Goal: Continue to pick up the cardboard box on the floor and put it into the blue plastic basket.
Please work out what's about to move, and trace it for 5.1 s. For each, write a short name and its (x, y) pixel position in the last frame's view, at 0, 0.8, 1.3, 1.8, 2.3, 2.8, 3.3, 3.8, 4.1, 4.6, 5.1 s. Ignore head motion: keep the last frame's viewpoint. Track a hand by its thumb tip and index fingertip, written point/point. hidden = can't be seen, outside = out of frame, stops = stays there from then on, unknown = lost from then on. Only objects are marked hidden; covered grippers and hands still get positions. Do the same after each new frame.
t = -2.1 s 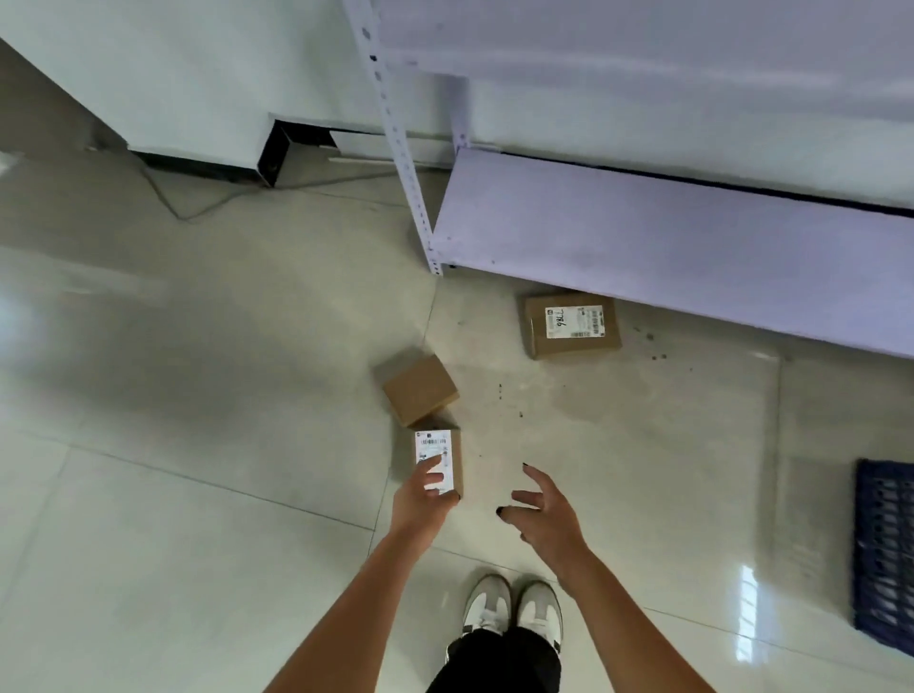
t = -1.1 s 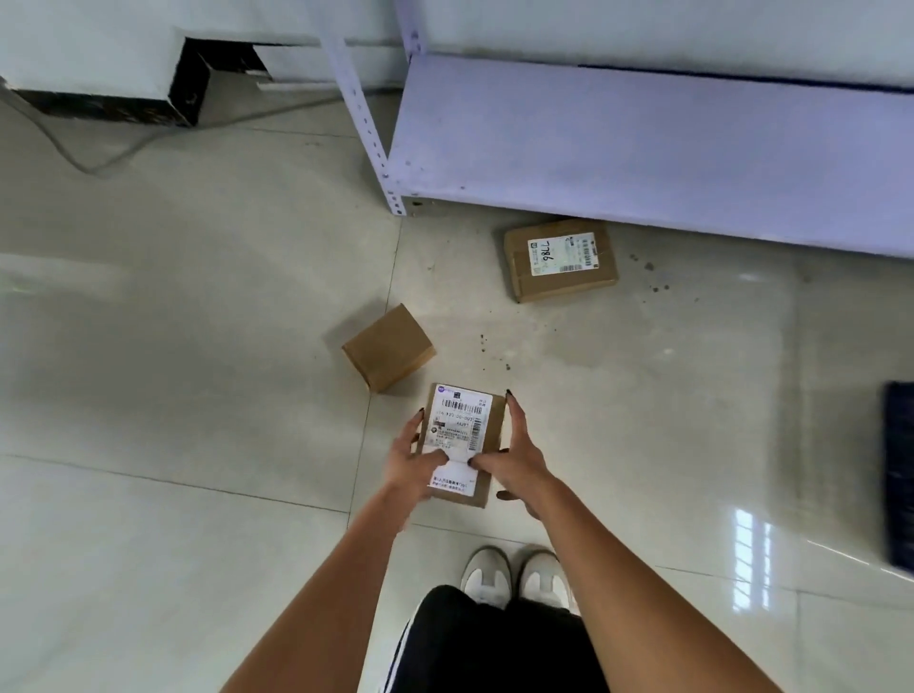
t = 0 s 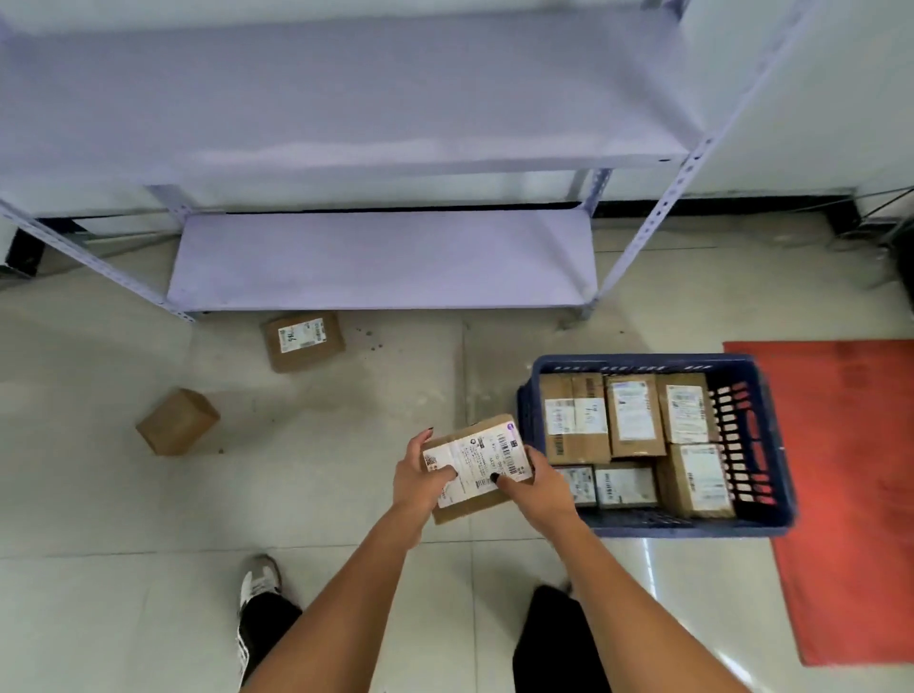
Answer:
small flat cardboard box with purple-marked label: (476, 466) (648, 495) (648, 493) (636, 489) (646, 486) stops
left hand: (452, 472)/(432, 428) (638, 506)/(601, 470) (649, 504)/(618, 483) (639, 496)/(615, 478) (642, 488)/(619, 470) (770, 505)/(719, 448) (521, 559)/(489, 481) outside outside outside (95, 450)/(91, 432)
right hand: (497, 478)/(515, 452) (678, 506)/(681, 492) (687, 508)/(685, 483) (668, 500)/(670, 485) (681, 508)/(679, 483) (819, 518)/(810, 454) (549, 570)/(583, 479) (46, 579)/(195, 458) outside/(22, 380) outside (113, 428)/(154, 399)

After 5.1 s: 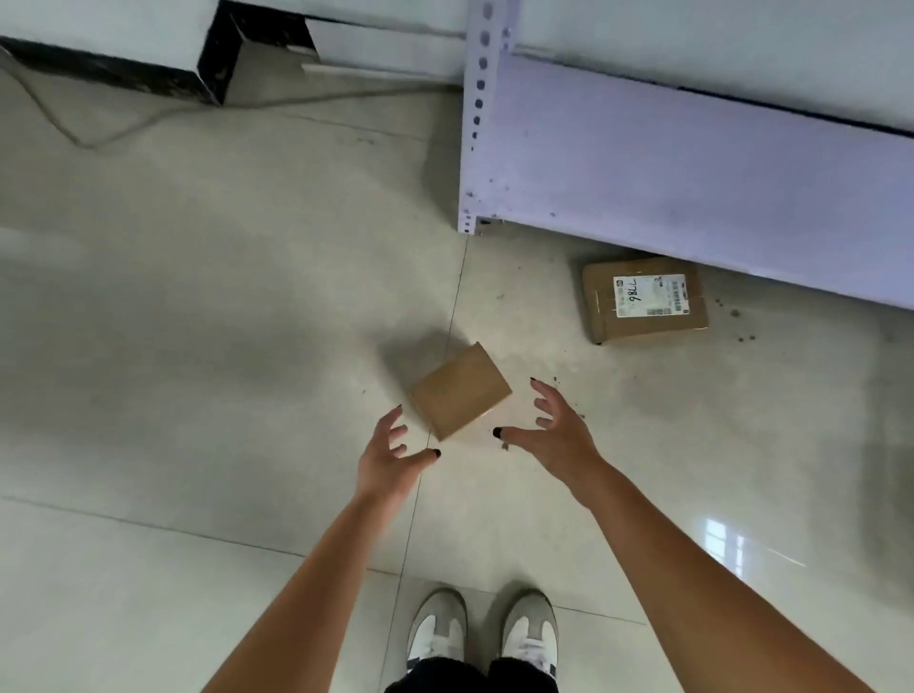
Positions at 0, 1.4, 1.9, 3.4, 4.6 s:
small cardboard box with blue-marked label: (460, 390) (648, 526) outside outside outside
left hand: (437, 453)/(404, 408) (597, 550)/(552, 525) outside outside outside
right hand: (493, 429)/(528, 378) (733, 536)/(713, 502) outside outside outside

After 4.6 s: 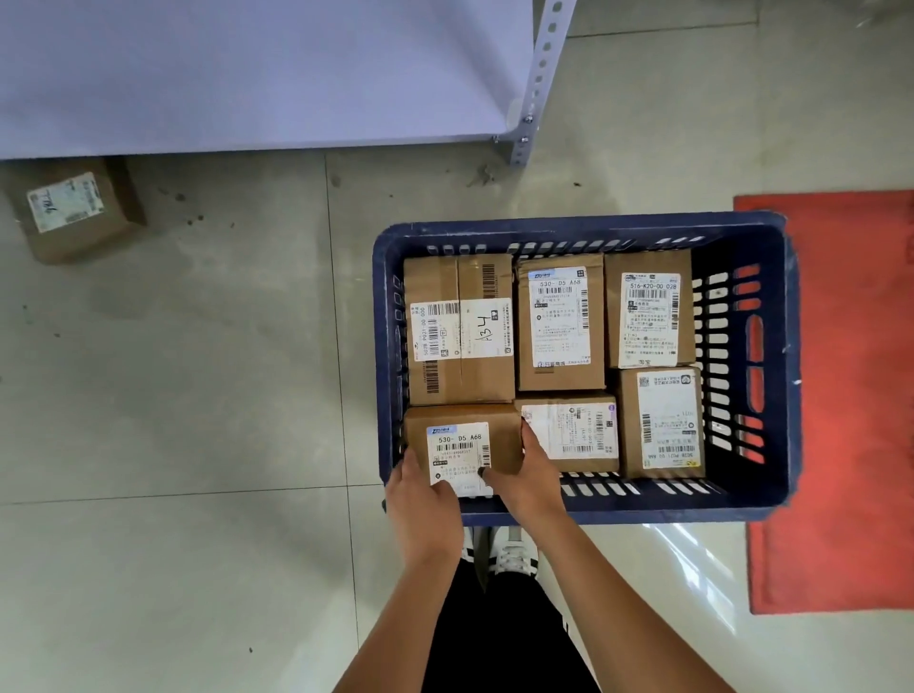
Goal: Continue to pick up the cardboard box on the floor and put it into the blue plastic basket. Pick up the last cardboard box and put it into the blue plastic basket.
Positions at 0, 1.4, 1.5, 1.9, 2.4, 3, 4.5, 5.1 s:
larger cardboard box marked 7786: (74, 206) (74, 206) (74, 206) (74, 206) (74, 206) (79, 210) (246, 438) (521, 396)
left hand: (433, 481)/(420, 440) (128, 389)/(112, 324) (25, 380)/(16, 316) outside (32, 294)/(20, 271) (51, 227)/(33, 215) (44, 446)/(46, 288) (457, 423)/(400, 350)
right hand: (480, 470)/(519, 420) (189, 421)/(288, 333) (83, 404)/(206, 320) outside (50, 278)/(98, 242) (76, 216)/(102, 185) (314, 507)/(419, 408) (597, 532)/(631, 432)

